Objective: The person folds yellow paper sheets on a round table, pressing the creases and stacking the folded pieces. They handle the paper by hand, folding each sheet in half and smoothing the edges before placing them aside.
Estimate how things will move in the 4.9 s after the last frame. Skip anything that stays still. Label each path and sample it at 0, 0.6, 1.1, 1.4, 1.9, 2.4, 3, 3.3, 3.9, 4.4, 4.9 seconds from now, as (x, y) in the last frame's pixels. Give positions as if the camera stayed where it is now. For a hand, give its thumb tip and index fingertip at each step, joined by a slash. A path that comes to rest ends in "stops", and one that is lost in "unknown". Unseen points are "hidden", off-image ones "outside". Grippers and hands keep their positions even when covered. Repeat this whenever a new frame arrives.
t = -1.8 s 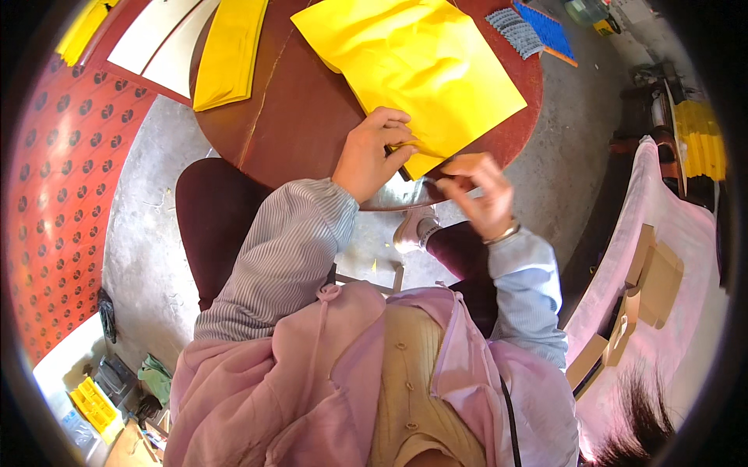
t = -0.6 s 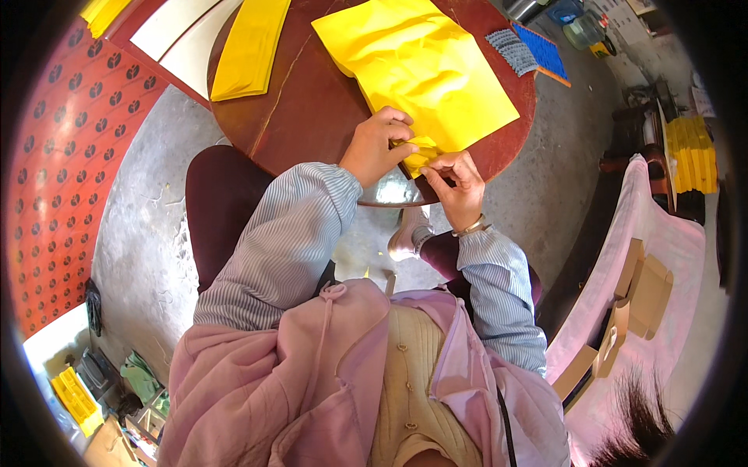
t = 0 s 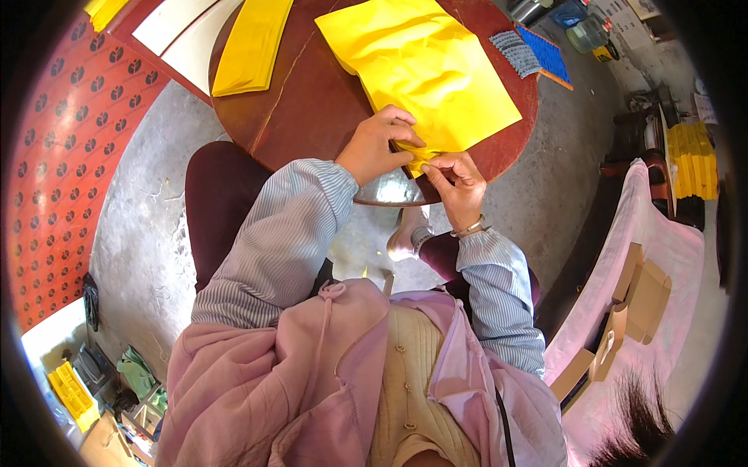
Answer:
right hand: (425, 169)/(430, 164) (425, 168)/(429, 163) (426, 169)/(431, 162) (425, 170)/(429, 164) (424, 168)/(431, 164) (424, 171)/(430, 163) (424, 169)/(430, 165) (424, 167)/(430, 163) (434, 153)/(439, 148) (519, 71)/(525, 66) (531, 90)/(538, 87)

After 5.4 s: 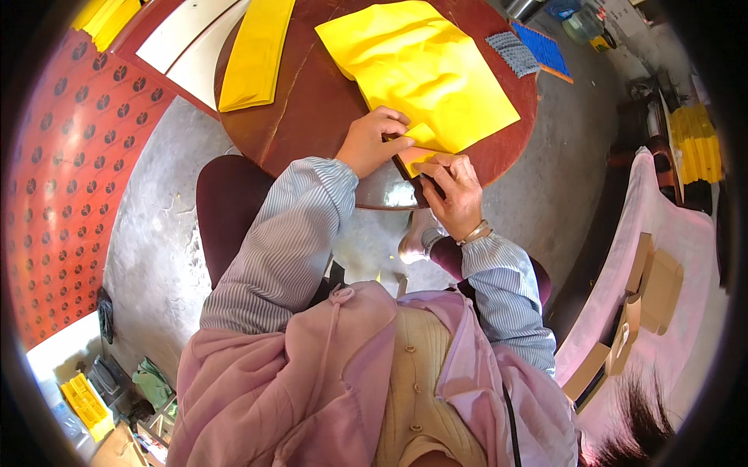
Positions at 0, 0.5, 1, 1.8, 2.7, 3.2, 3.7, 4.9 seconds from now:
left hand: (410, 144)/(405, 134) (411, 145)/(405, 136) (411, 145)/(407, 137) (411, 160)/(417, 143) (403, 157)/(408, 143) (409, 149)/(409, 140) stops

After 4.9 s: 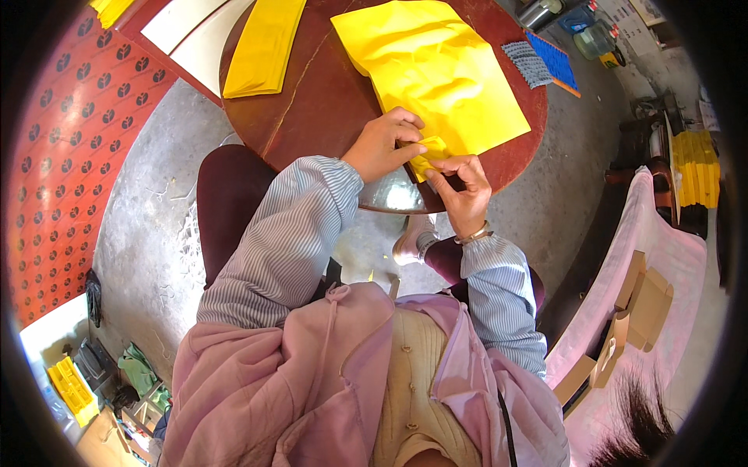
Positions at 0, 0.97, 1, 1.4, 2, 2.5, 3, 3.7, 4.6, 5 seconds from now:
stack of unfolded yellow paper: (431, 78) (431, 78) (431, 78) (431, 78) (431, 77) (431, 78) (431, 78) (430, 78) (433, 80) (424, 65)
right hand: (429, 174)/(436, 164) (427, 172)/(438, 167) (427, 172)/(440, 167) (430, 176)/(441, 167) (431, 174)/(436, 168) (431, 177)/(439, 168) (431, 177)/(433, 168) (432, 172)/(437, 166) (440, 165)/(446, 155) (441, 154)/(444, 144)

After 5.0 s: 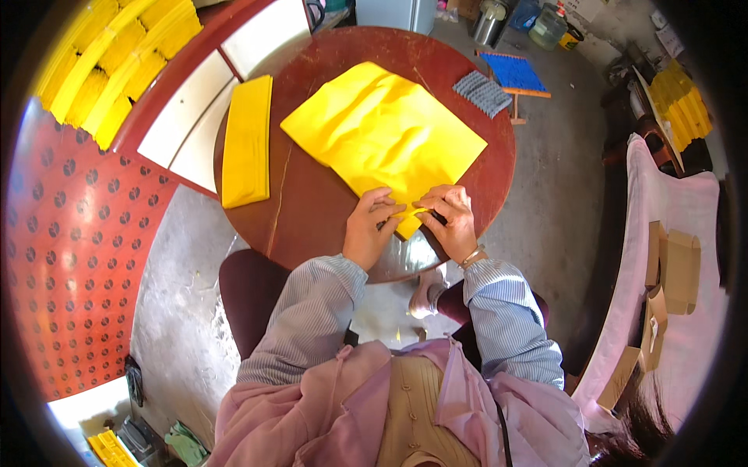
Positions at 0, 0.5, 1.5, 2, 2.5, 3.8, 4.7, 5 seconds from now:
stack of unfolded yellow paper: (383, 137) (356, 81) stops
thin bunch of yellow paper sheets: hidden hidden hidden (356, 73) (381, 172) (388, 193) stops
left hand: (398, 218)/(401, 205) (390, 132)/(385, 125) (390, 130)/(383, 111) (348, 109)/(359, 90) (370, 223)/(383, 199) (309, 233)/(283, 185) (309, 240)/(284, 194) (312, 238)/(296, 189)
right hand: (420, 215)/(420, 205) (401, 128)/(396, 114) (399, 126)/(393, 114) (414, 100)/(408, 93) (459, 225)/(447, 212) (475, 229)/(473, 219) (471, 228)/(482, 229) (470, 227)/(483, 228)

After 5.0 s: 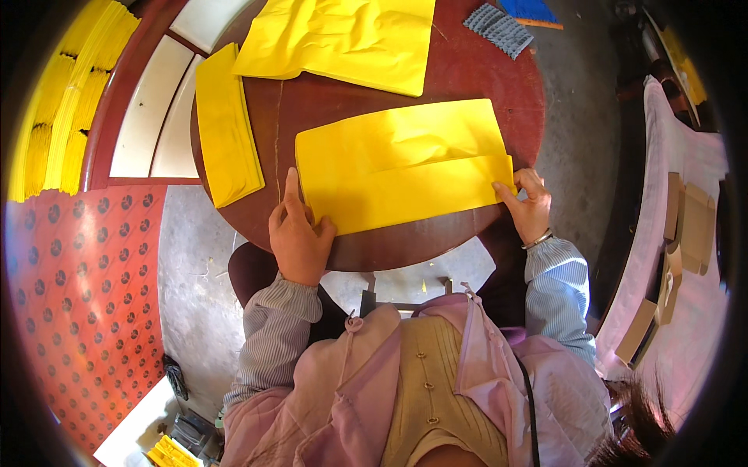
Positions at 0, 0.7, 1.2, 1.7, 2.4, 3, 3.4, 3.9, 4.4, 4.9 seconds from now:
thin bunch of yellow paper sheets: (401, 163) (402, 154) (401, 156) (400, 155) (401, 154) (400, 152) (398, 160) (380, 210) (397, 182) (387, 189)
left hand: (322, 221)/(293, 172) (406, 189)/(379, 150) (405, 189)/(384, 150) (408, 201)/(395, 162) (404, 197)/(389, 154) (410, 195)/(393, 152) (390, 197)/(388, 158) (387, 232)/(380, 181) (386, 212)/(411, 158) (403, 229)/(400, 175)
right hand: (497, 185)/(511, 186) (492, 177)/(505, 171) (406, 188)/(404, 150) (416, 184)/(412, 148) (418, 187)/(417, 148) (454, 175)/(463, 138) (422, 243)/(443, 197) (440, 195)/(433, 172) (451, 190)/(468, 150) (443, 184)/(441, 146)

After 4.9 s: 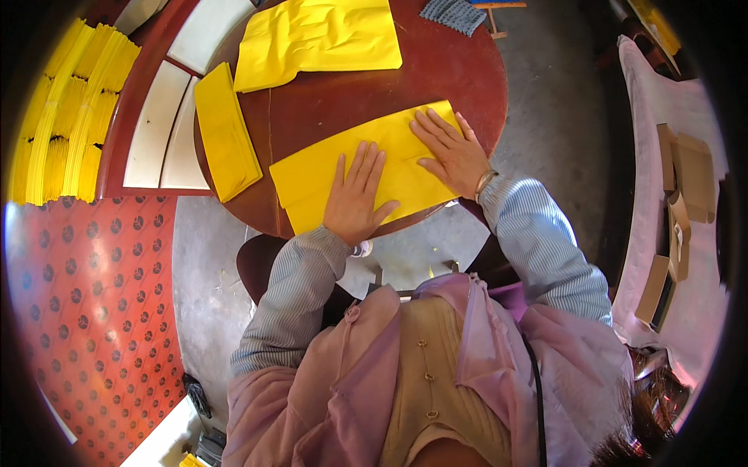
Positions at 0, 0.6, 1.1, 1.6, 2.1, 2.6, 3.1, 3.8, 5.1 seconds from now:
thin bunch of yellow paper sheets: (372, 167) (381, 181) (385, 191) (382, 170) (383, 171) (384, 168) (383, 169) (385, 172) (385, 164)
left hand: (393, 202)/(381, 152) (393, 222)/(395, 172) (321, 263)/(333, 211) (306, 207)/(285, 182) (316, 203)/(273, 163) (317, 199)/(280, 160) (312, 198)/(268, 169) (314, 206)/(276, 175) (312, 196)/(316, 173)
right hand: (423, 156)/(415, 122) (470, 197)/(436, 171) (474, 197)/(452, 178) (478, 168)/(477, 155) (476, 165)/(480, 149) (473, 164)/(480, 154) (471, 166)/(480, 155) (483, 163)/(496, 147) (480, 160)/(479, 137)

